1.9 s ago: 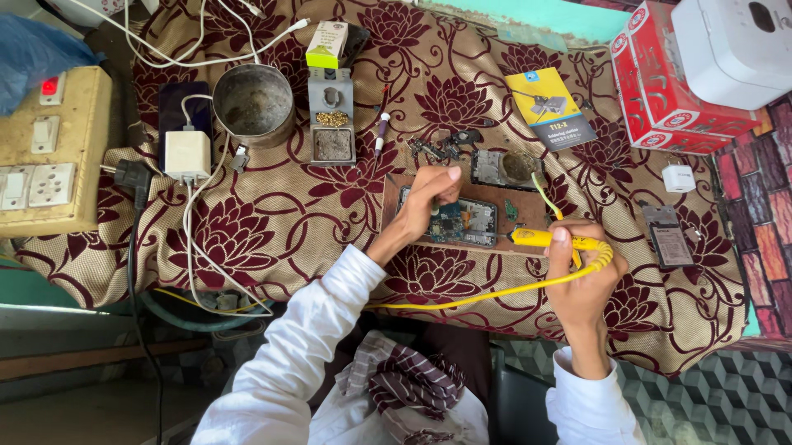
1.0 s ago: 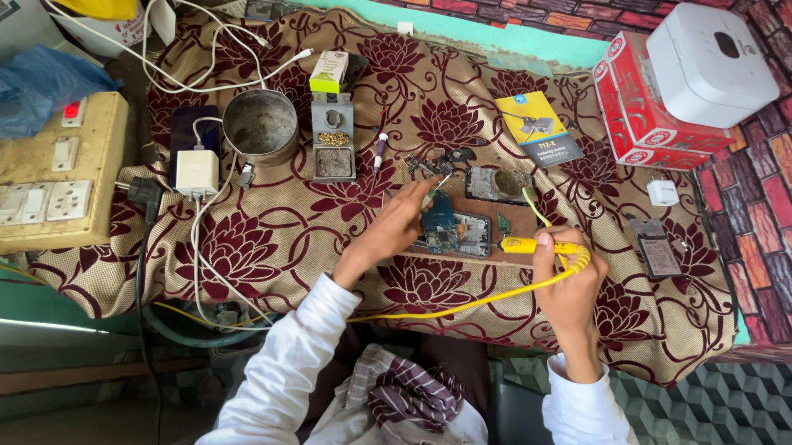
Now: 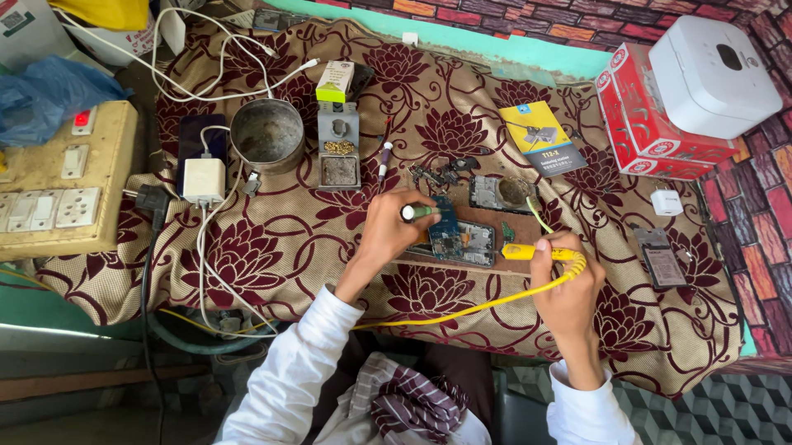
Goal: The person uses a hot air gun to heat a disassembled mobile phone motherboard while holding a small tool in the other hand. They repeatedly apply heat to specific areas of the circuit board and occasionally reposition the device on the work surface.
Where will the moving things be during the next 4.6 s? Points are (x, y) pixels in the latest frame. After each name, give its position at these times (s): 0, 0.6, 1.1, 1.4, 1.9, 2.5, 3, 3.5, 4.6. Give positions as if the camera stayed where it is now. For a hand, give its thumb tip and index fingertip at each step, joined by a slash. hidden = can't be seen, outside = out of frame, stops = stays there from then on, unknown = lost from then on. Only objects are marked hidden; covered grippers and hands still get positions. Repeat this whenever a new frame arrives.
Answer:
yellow soldering iron: (528, 252) (529, 254) (528, 253) (528, 252) (526, 250) (532, 245) (536, 280) (535, 282) (529, 292)
small green screwdriver with white cap: (420, 213) (424, 196) (419, 181) (428, 188) hidden hidden hidden hidden hidden
left hand: (437, 217)/(434, 205) (442, 203)/(433, 202) (434, 176)/(427, 192) (426, 175)/(421, 206) (442, 181)/(436, 211) (449, 183)/(437, 212) stops
right hand: (542, 243)/(546, 249) (541, 244)/(547, 249) (539, 244)/(545, 249) (538, 243)/(546, 248) (535, 239)/(542, 249) (505, 232)/(515, 245) (521, 266)/(527, 278) (518, 267)/(522, 281) (517, 280)/(520, 291)

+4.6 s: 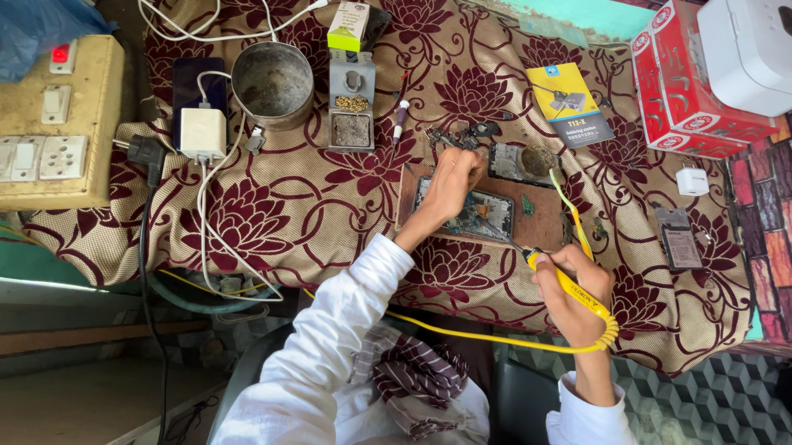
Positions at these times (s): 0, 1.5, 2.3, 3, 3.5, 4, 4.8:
yellow soldering iron: (553, 273) (554, 287) (555, 282) (568, 237) (569, 230) (580, 227) (573, 224)
right hand: (541, 260)/(544, 271) (540, 265)/(539, 276) (536, 267)/(542, 278) (541, 230)/(554, 243) (542, 224)/(556, 236) (560, 215)/(568, 230) (552, 216)/(560, 232)

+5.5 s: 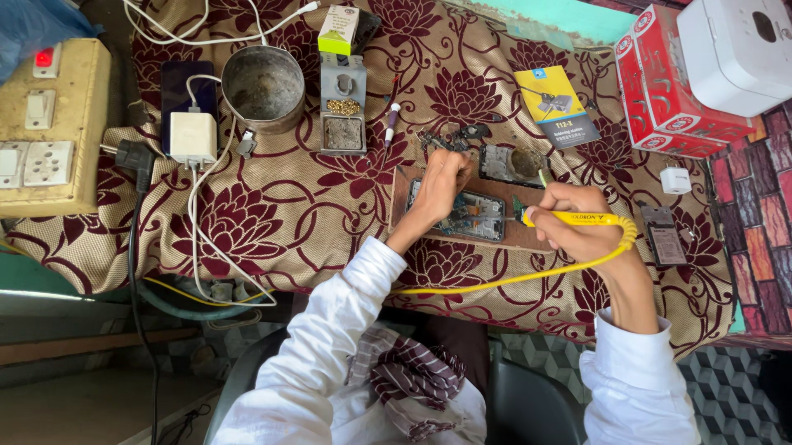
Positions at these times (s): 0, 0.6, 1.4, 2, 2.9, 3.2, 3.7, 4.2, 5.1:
right hand: (531, 216)/(541, 226) (535, 205)/(544, 220) (534, 200)/(545, 218) (532, 210)/(541, 222) (537, 220)/(544, 235) (535, 222)/(543, 236) (541, 213)/(550, 228) (531, 226)/(541, 237) (533, 219)/(543, 230)

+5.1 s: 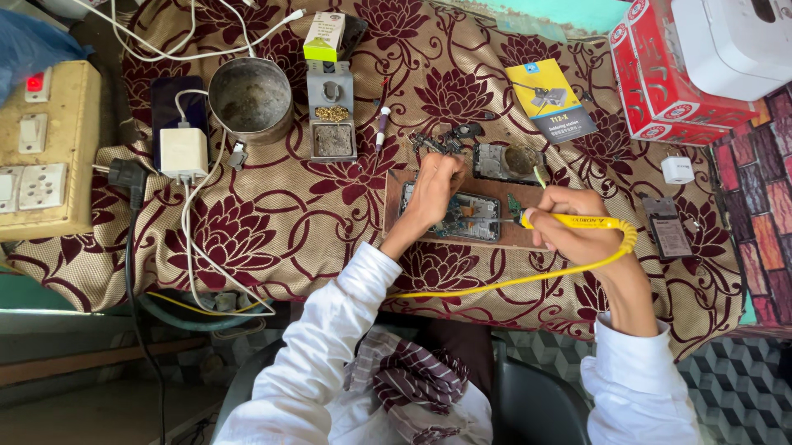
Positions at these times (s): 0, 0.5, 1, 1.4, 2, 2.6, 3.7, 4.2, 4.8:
yellow soldering iron: (557, 220) (553, 227) (559, 218) (552, 225) (555, 263) (544, 268) (553, 240) (551, 241) (548, 249)
right hand: (530, 218)/(540, 229) (527, 225)/(537, 236) (535, 211)/(537, 227) (526, 223)/(538, 233) (532, 253)/(537, 262) (524, 253)/(533, 267) (529, 230)/(539, 248) (524, 234)/(534, 247) (520, 242)/(532, 253)

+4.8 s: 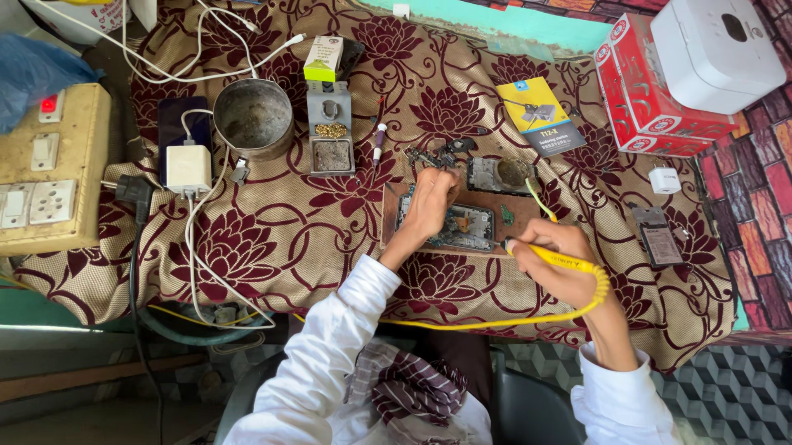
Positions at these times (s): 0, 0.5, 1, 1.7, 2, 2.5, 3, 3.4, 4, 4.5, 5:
yellow soldering iron: (541, 255) (546, 242) (546, 240) (543, 245) (551, 260) (542, 272) (539, 272) (536, 270) (533, 276) (541, 264) (538, 264)
right hand: (514, 248)/(526, 259) (522, 233)/(532, 250) (522, 230)/(534, 247) (516, 240)/(528, 250) (527, 261)/(531, 252) (526, 264)/(533, 271) (520, 262)/(529, 273) (518, 260)/(528, 272) (515, 266)/(525, 278) (523, 253)/(530, 270) (517, 259)/(528, 269)

